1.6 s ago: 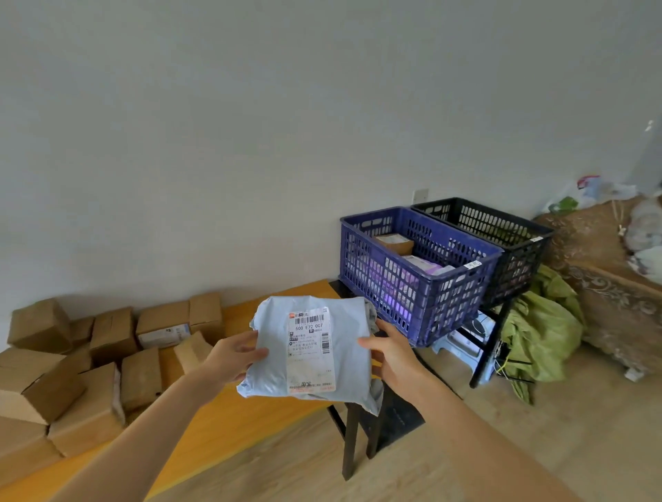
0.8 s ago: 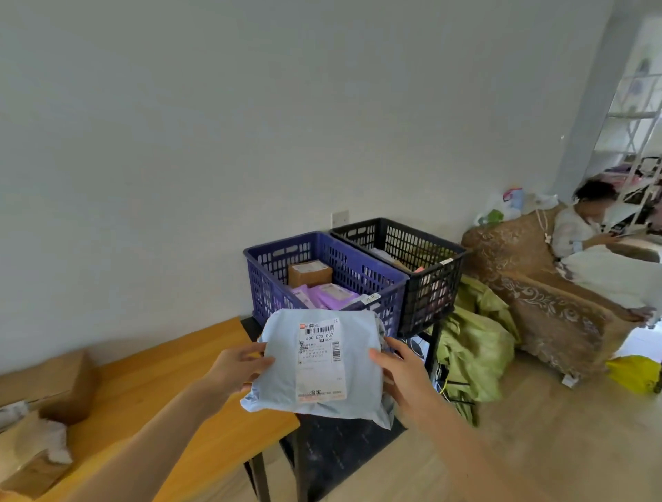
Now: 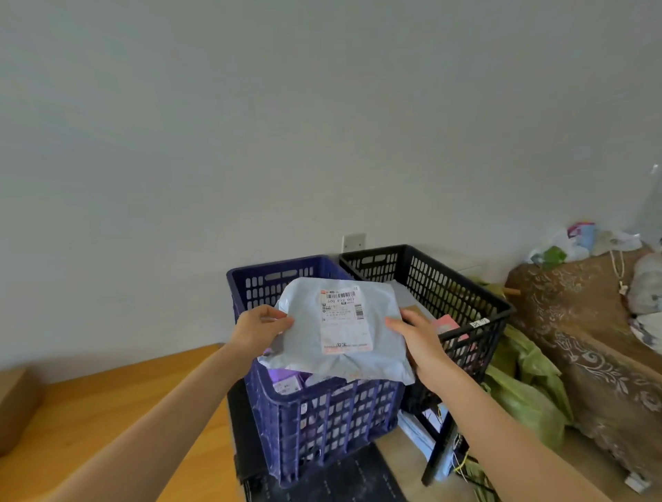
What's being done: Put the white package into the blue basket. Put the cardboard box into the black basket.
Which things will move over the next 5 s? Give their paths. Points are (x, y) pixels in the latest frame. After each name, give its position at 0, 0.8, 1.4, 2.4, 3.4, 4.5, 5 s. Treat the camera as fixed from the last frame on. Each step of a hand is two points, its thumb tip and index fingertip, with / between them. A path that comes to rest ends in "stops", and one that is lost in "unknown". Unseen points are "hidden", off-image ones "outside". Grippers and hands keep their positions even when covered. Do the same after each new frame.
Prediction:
white plastic mailer package: (339, 331) (319, 322) (318, 328) (317, 329) (321, 332) stops
left hand: (291, 318)/(286, 321) (295, 336)/(286, 323) (311, 342)/(296, 323) (300, 341)/(292, 320) (37, 415)/(36, 379) outside outside
right hand: (385, 319)/(385, 313) (342, 318)/(342, 310) (331, 324)/(337, 307) (324, 317)/(325, 304) (106, 362)/(117, 344) outside outside

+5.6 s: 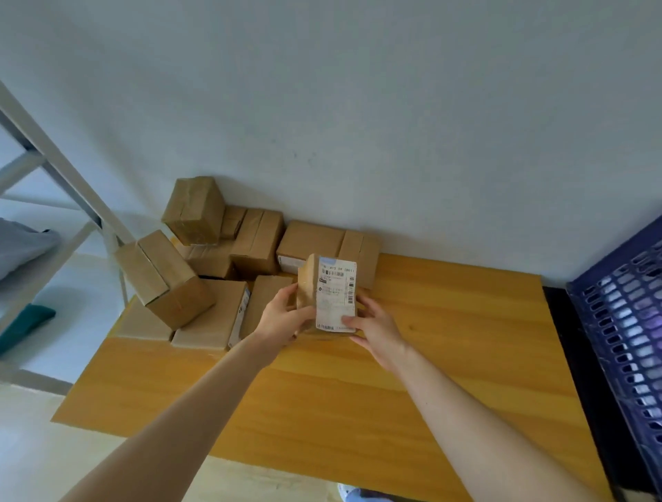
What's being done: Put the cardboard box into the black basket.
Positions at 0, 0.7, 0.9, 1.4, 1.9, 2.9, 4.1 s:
small labeled cardboard box: (328, 295) (363, 274) (378, 281) (529, 347) outside outside outside
left hand: (318, 312)/(300, 283) (333, 292)/(324, 261) (345, 297)/(338, 265) (496, 352)/(485, 314) outside outside outside
right hand: (340, 324)/(350, 296) (373, 310)/(388, 281) (388, 320)/(404, 290) (550, 402)/(570, 372) outside outside outside

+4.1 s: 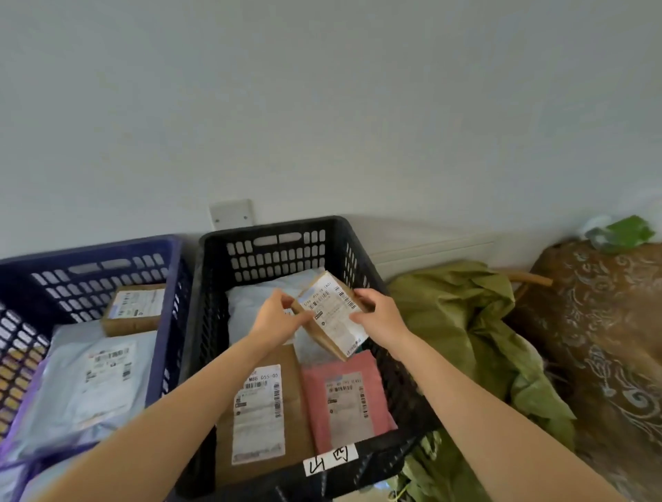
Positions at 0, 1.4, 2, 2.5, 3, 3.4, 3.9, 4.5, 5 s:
small labeled cardboard box: (331, 315) (347, 422) (350, 422) (348, 422) (351, 420) hidden hidden hidden hidden
left hand: (313, 311)/(296, 303) (323, 407)/(325, 394) (313, 438)/(347, 426) (305, 429)/(336, 400) (228, 377)/(236, 342) (18, 424)/(3, 374) outside outside outside
right hand: (352, 315)/(354, 290) (355, 401)/(341, 380) (371, 397)/(338, 385) (362, 405)/(337, 384) (257, 342)/(246, 327) (97, 364)/(87, 348) outside outside outside

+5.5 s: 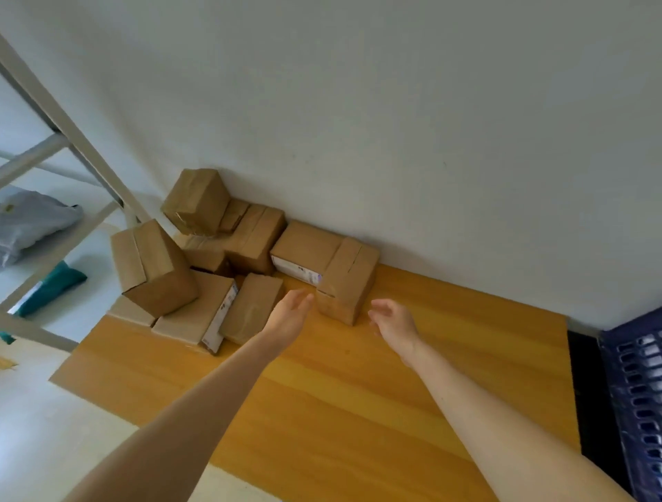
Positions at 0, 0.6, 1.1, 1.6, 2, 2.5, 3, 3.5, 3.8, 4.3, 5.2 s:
brown cardboard box with blue-marked label: (349, 279) (355, 279) (372, 287) (410, 300) (450, 343) (449, 366) (397, 373) (444, 435) outside outside hidden
left hand: (311, 293)/(305, 287) (324, 288)/(322, 297) (363, 298)/(345, 299) (382, 298)/(381, 292) (415, 346)/(392, 327) (427, 399)/(406, 343) (360, 431)/(357, 335) (396, 491)/(406, 387) outside/(558, 500) outside unknown
right hand: (372, 310)/(369, 302) (365, 290)/(378, 284) (396, 299)/(404, 289) (436, 307)/(429, 309) (502, 371)/(465, 358) (500, 394)/(471, 358) (405, 438)/(431, 368) outside/(493, 448) outside unknown

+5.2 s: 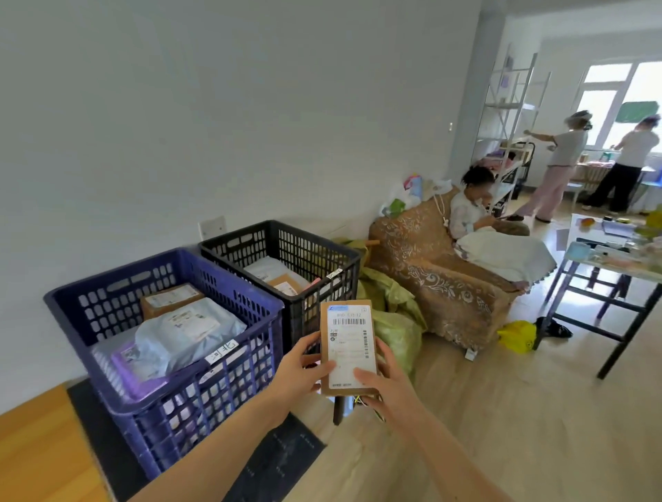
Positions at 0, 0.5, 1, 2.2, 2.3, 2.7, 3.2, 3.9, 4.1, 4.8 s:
brown cardboard box with blue-marked label: (348, 347) (341, 253) (322, 233) (312, 258) (314, 260) (313, 269) (309, 272) stops
left hand: (334, 363)/(324, 332) (329, 266)/(322, 248) (316, 244)/(298, 224) (304, 266)/(288, 260) (305, 270)/(291, 264) (301, 277)/(282, 268) (301, 278)/(291, 266) (301, 277)/(288, 269) (302, 275)/(287, 266) (254, 254)/(235, 246)
right hand: (352, 377)/(361, 340) (349, 264)/(353, 248) (330, 242)/(330, 228) (308, 253)/(302, 251) (308, 258)/(302, 256) (304, 266)/(300, 266) (312, 279)/(297, 263) (309, 278)/(295, 264) (307, 270)/(296, 261) (260, 252)/(247, 246)

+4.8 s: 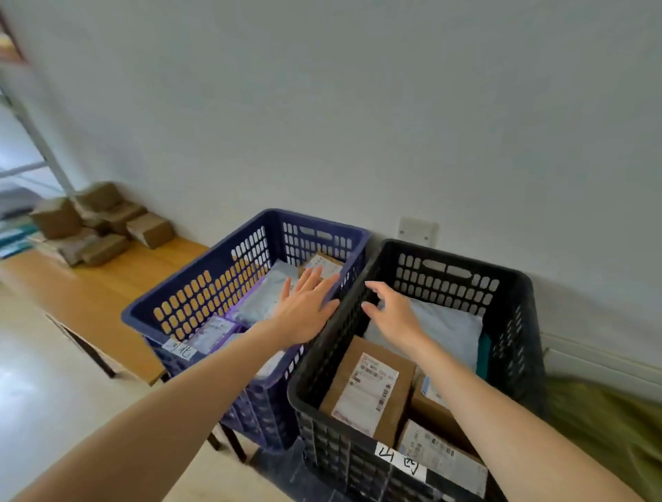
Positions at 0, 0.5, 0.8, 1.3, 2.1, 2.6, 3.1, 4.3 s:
taped brown cardboard box: (56, 218) (56, 218) (56, 218) (56, 218) (56, 218) (56, 218) (58, 214) (27, 197)
left hand: (336, 296)/(338, 269) (141, 256)/(144, 234) (39, 263)/(41, 241) outside outside/(0, 214) (19, 223)/(32, 220) (45, 223)/(56, 225) (16, 188)/(35, 191)
right hand: (362, 301)/(365, 280) (194, 263)/(200, 247) (110, 260)/(120, 248) (49, 245)/(57, 237) (39, 220)/(48, 216) (49, 211)/(60, 209) (60, 206)/(73, 205) (20, 195)/(41, 205)

